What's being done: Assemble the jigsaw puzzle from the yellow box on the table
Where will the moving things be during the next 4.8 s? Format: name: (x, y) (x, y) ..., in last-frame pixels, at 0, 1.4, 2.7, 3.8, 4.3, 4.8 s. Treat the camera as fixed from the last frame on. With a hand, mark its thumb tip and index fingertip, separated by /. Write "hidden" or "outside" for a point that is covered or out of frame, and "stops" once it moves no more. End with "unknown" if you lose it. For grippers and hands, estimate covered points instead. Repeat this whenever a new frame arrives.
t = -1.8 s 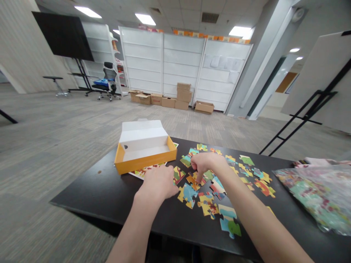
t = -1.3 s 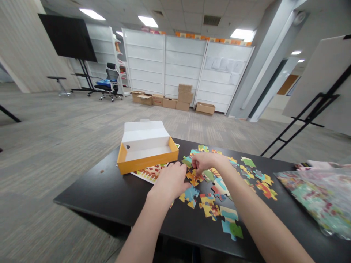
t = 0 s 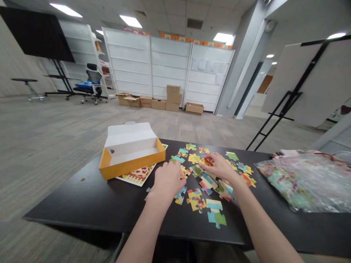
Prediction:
cream, teal and pink puzzle piece: (207, 182) (207, 182) (207, 182) (207, 183) (200, 171) (193, 171)
left hand: (183, 176)/(178, 169) (183, 189)/(181, 180) (173, 166)/(175, 164) (174, 173)/(173, 168) (173, 175)/(172, 170) (189, 175)/(193, 164)
right hand: (200, 165)/(205, 161) (202, 161)/(204, 156) (201, 170)/(206, 170) (206, 184)/(210, 177) (200, 164)/(201, 166) (198, 165)/(197, 166)

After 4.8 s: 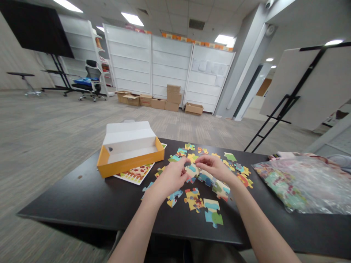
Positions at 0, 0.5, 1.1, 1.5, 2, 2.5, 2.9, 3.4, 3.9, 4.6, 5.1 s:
cream, teal and pink puzzle piece: (191, 171) (181, 164) (185, 163) (186, 164) (185, 163) (185, 163) (170, 150) (160, 145) (161, 147) (176, 153) (187, 161)
cream and dark blue puzzle piece: (207, 178) (205, 178) (199, 169) (200, 169) (198, 168) (197, 169) (188, 152) (177, 143) (178, 145) (190, 155) (200, 166)
yellow puzzle piece: (192, 157) (192, 157) (192, 157) (192, 157) (192, 157) (192, 157) (192, 157) (192, 157) (197, 172) (200, 178) (200, 178)
green and cream puzzle piece: (195, 171) (195, 171) (195, 171) (195, 171) (195, 171) (195, 171) (195, 171) (201, 178) (210, 192) stops
left hand: (187, 174)/(192, 163) (180, 171)/(179, 159) (187, 171)/(188, 167) (191, 172)/(190, 167) (195, 168)/(191, 164) (196, 167)/(192, 163) (182, 152)/(176, 150) (172, 145)/(164, 143) (172, 147)/(162, 143) (184, 154)/(173, 148) (195, 164)/(187, 156)
right hand: (196, 164)/(196, 165) (205, 184)/(205, 173) (199, 165)/(200, 163) (197, 165)/(198, 163) (195, 165)/(192, 162) (195, 165)/(192, 165) (199, 157)/(198, 160) (194, 171)/(196, 173) (194, 170)/(194, 172) (192, 171)/(192, 163) (194, 164)/(195, 162)

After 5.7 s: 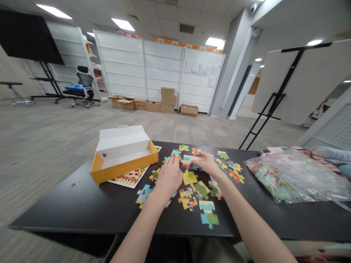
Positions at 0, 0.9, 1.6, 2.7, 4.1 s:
left hand: (177, 170)/(182, 161) (189, 178)/(190, 170) (190, 179)/(190, 173) (193, 181)/(191, 174) (196, 181)/(190, 173)
right hand: (193, 161)/(194, 159) (192, 167)/(190, 165) stops

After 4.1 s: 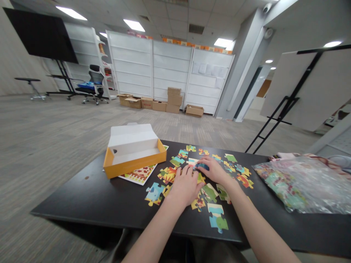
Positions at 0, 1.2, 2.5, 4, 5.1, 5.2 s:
cream, teal and pink puzzle piece: (192, 162) (192, 162) (192, 162) (191, 155) stops
cream and dark blue puzzle piece: (202, 167) (202, 167) (202, 167) (198, 159) stops
left hand: (203, 182)/(197, 173) (202, 184)/(197, 175) (200, 186)/(195, 178) stops
right hand: (198, 167)/(197, 165) (207, 157)/(207, 152) (196, 151)/(199, 149) (196, 159)/(194, 157) stops

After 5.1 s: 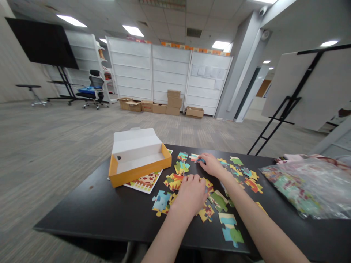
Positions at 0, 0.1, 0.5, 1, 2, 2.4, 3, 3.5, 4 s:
light blue and yellow puzzle piece: hidden hidden hidden (223, 162) (223, 162) (223, 161) (225, 161) (225, 175) (223, 182)
right hand: (200, 161)/(198, 159) (200, 161)/(198, 159) (201, 161)/(198, 159) (201, 161)/(198, 159) (221, 154)/(218, 154) (228, 160)/(223, 160) (221, 165)/(221, 159) (222, 168)/(221, 166) (230, 172)/(230, 166)

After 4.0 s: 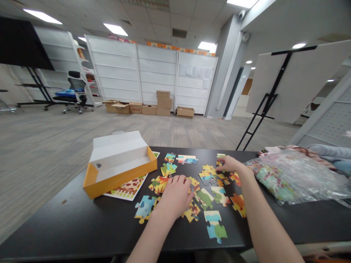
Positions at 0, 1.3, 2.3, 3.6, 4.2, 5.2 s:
small yellow multicolored puzzle piece: hidden (226, 169) (223, 165) (229, 151) (219, 172) (210, 160)
right hand: (217, 169)/(217, 163) (229, 167)/(232, 166) (222, 171)/(223, 162) (235, 149)/(230, 148) (220, 172)/(218, 172) (209, 167)/(204, 158)

